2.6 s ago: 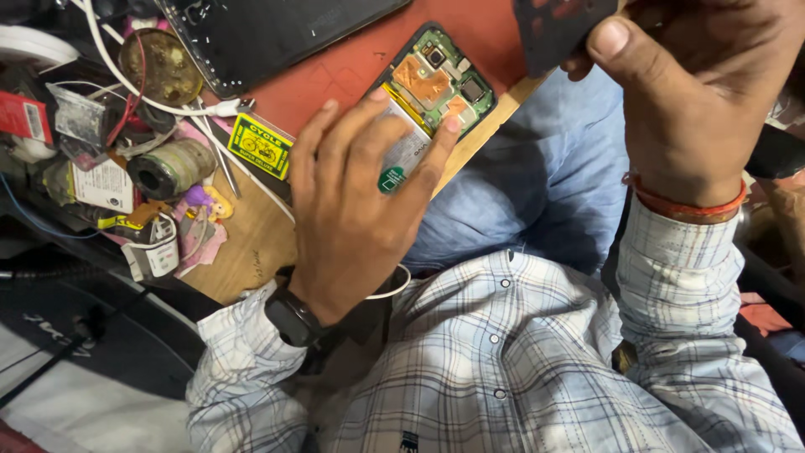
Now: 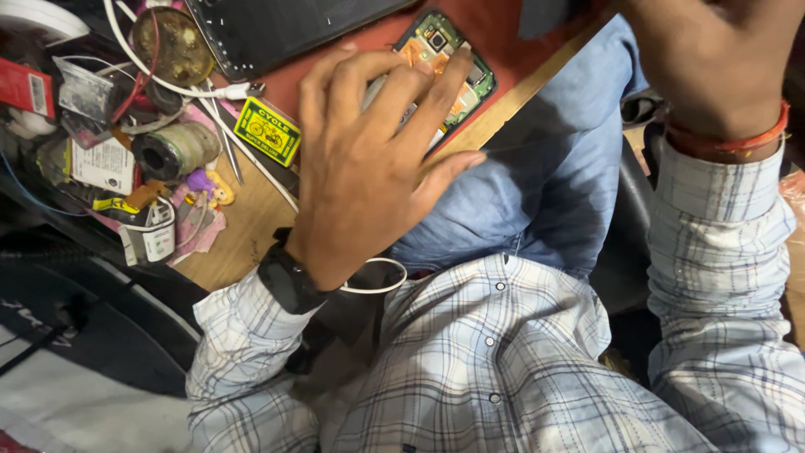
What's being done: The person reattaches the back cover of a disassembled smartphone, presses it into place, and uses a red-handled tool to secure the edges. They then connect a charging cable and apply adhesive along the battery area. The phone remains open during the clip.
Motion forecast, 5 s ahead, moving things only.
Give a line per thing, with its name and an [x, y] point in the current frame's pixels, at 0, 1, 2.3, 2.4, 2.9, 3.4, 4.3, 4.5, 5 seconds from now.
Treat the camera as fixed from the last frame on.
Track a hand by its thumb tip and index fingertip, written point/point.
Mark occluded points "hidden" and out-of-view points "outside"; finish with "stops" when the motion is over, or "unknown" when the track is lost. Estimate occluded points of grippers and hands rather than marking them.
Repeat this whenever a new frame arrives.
black plastic motherboard cover: [548, 13] [453, 78] [447, 85] [449, 83] [445, 88] stops
opened smartphone with exposed battery: [409, 107] [399, 111] [395, 110] [396, 108] [393, 109] [392, 114] stops
left hand: [476, 162]/[459, 58] [436, 169]/[422, 122] [416, 154]/[410, 116] [421, 149]/[416, 124] [401, 150]/[421, 126] [398, 156]/[420, 131] [393, 158]/[420, 130] [394, 158]/[420, 127] [402, 163]/[417, 121]
right hand: [615, 7]/outside [479, 72]/[466, 38] [488, 89]/[459, 48] [486, 81]/[456, 58] [483, 91]/[473, 67] [476, 91]/[442, 68] [484, 98]/[465, 75] [482, 105]/[468, 83] [489, 107]/[479, 88]

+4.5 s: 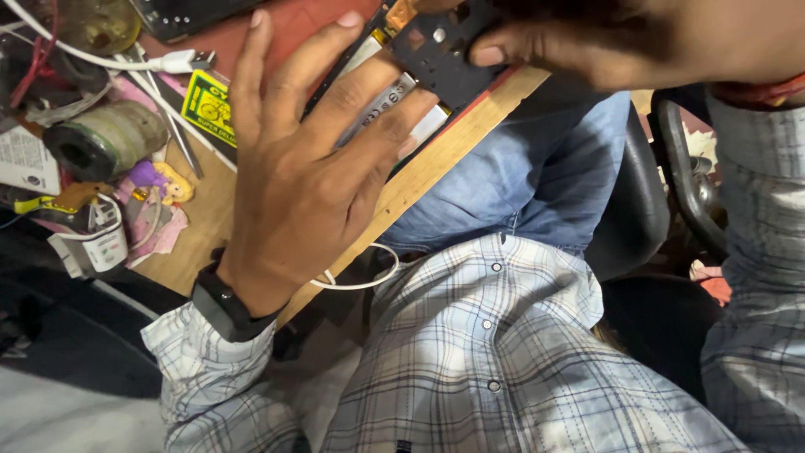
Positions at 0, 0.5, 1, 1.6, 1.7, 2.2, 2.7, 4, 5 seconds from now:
black plastic motherboard cover: [449, 52] [450, 51] [450, 48] [447, 47] [449, 47] [453, 50] [449, 47] [439, 44] [447, 25]
opened smartphone with exposed battery: [390, 84] [391, 89] [391, 91] [393, 98] [394, 97] [394, 101] [389, 101] stops
left hand: [395, 137]/[428, 97] [406, 143]/[424, 90] [398, 145]/[419, 92] [397, 139]/[414, 92] [403, 142]/[415, 94] [411, 143]/[408, 83] [403, 137]/[417, 66] [446, 155]/[427, 63] [379, 96]/[359, 22]
right hand: [500, 66]/[483, 38] [507, 69]/[493, 44] [513, 109]/[534, 40] [495, 107]/[511, 40] [498, 107]/[515, 39] [500, 109]/[532, 52] [495, 106]/[527, 35] [500, 100]/[425, 11] [458, 45]/[460, 7]

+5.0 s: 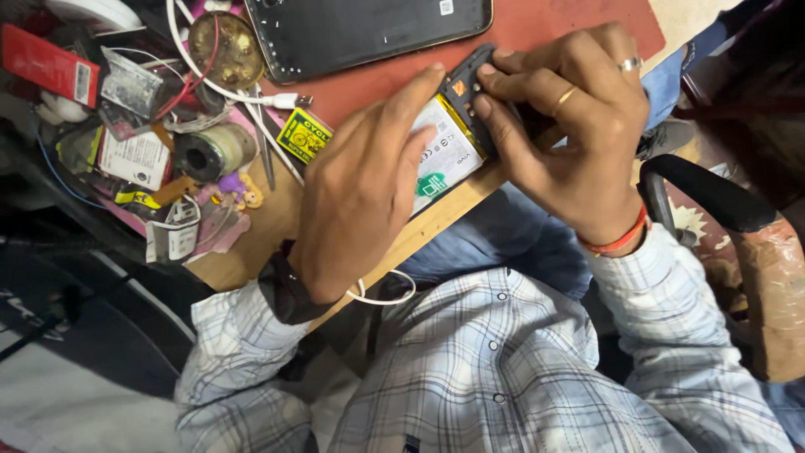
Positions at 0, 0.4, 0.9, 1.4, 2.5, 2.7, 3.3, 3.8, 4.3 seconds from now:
black plastic motherboard cover: [485, 91] [486, 89] [490, 87] [494, 92] [501, 94] [505, 92] [489, 97] [478, 103] [485, 106]
left hand: [433, 134]/[430, 84] [451, 92]/[445, 78] [472, 86]/[457, 74] [481, 103]/[470, 68] [456, 181]/[486, 115] [460, 177]/[490, 117] [514, 206]/[516, 120] [484, 185]/[499, 131] [486, 190]/[500, 124]
right hand: [491, 105]/[497, 80] [487, 93]/[500, 81] [489, 94]/[499, 80] [496, 123]/[508, 80] [502, 142]/[530, 66] [506, 142]/[542, 84] [534, 140]/[542, 110] [537, 130]/[501, 69] [541, 136]/[515, 87]

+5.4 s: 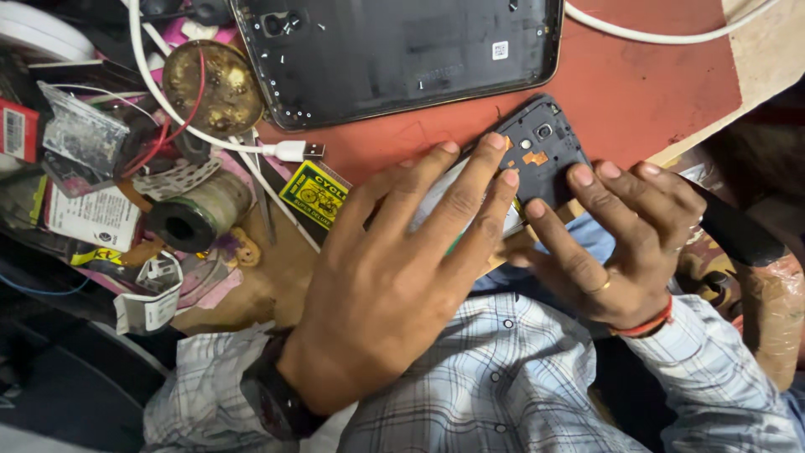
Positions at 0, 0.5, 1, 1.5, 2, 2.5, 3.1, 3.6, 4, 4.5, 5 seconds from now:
red screwdriver with white cap: hidden hidden hidden hidden outside outside outside outside [586, 17] [566, 7] [775, 187]
left hand: [479, 248]/[501, 170] [495, 261]/[503, 174] [502, 273]/[503, 169] [519, 264]/[524, 186] [523, 268]/[541, 191] [529, 262]/[539, 201] [532, 264]/[534, 207] [533, 268]/[536, 205] [533, 268]/[535, 211] [534, 264]/[545, 215] [519, 290]/[553, 200]
right hand: [514, 251]/[534, 214] [509, 251]/[533, 207] [505, 242]/[529, 201] [521, 230]/[542, 198] [633, 150]/[640, 130] outside outside outside [576, 37]/[514, 14] [606, 31]/[576, 10] [720, 176]/[742, 189]

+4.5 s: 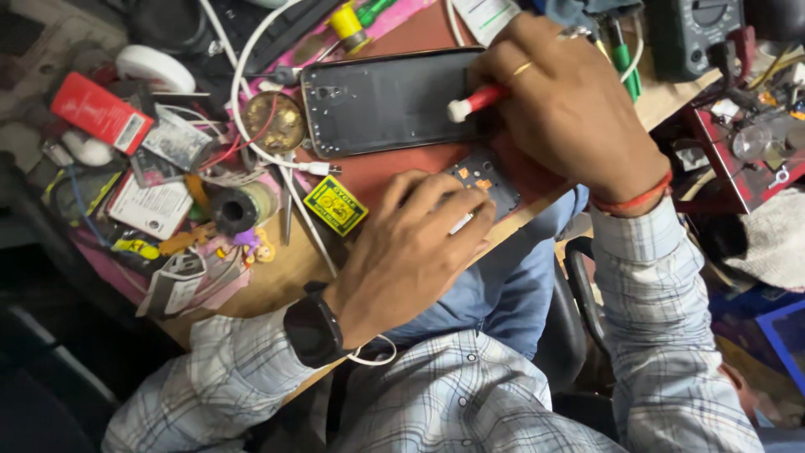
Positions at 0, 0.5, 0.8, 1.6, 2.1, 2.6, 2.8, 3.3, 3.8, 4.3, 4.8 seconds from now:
red screwdriver with white cap: [485, 97] [632, 214] [569, 254] [532, 266] [591, 239] [568, 245] [565, 249] [573, 243] [683, 261] [610, 225] [593, 217]
left hand: [482, 248]/[487, 209] [473, 275]/[491, 200] [483, 278]/[485, 199] [473, 240]/[488, 203] [462, 248]/[487, 202] [468, 245]/[490, 204] [471, 244]/[490, 204] [473, 243]/[490, 201] [502, 259]/[511, 191] [476, 231]/[510, 191] [482, 235]/[510, 191]
right hand: [510, 94]/[493, 78] [591, 191]/[604, 195] [531, 225]/[545, 221] [500, 235]/[504, 224] [551, 196]/[566, 202] [523, 202]/[539, 198] [517, 203]/[532, 194] [522, 207]/[529, 187] [751, 299]/[699, 208] [580, 207]/[697, 195] [560, 201]/[690, 192]

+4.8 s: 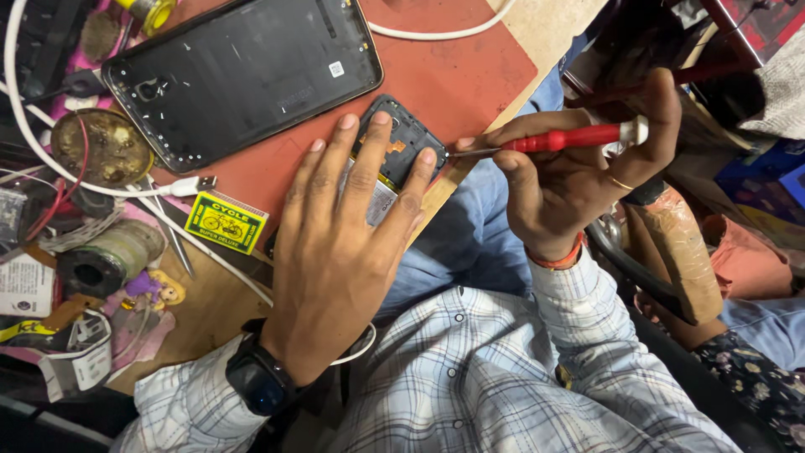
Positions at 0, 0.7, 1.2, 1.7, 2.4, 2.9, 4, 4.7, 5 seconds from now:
red screwdriver with white cap: [560, 140] [508, 152] [501, 149] [511, 170] [501, 173] [499, 173] [497, 169] [516, 176] [510, 168]
left hand: [411, 210]/[428, 151] [410, 209]/[426, 151] [399, 212]/[426, 151] [398, 213]/[429, 148] [404, 216]/[442, 149] [404, 221]/[421, 148] [402, 222]/[421, 147] [449, 240]/[422, 149] [450, 244]/[421, 149]
right hand: [502, 141]/[654, 100] [452, 173]/[535, 101] [486, 182]/[581, 129] [483, 196]/[592, 165] [504, 189]/[589, 162] [503, 181]/[583, 176] [464, 194]/[540, 176] [533, 183]/[532, 150] [525, 183]/[571, 170]

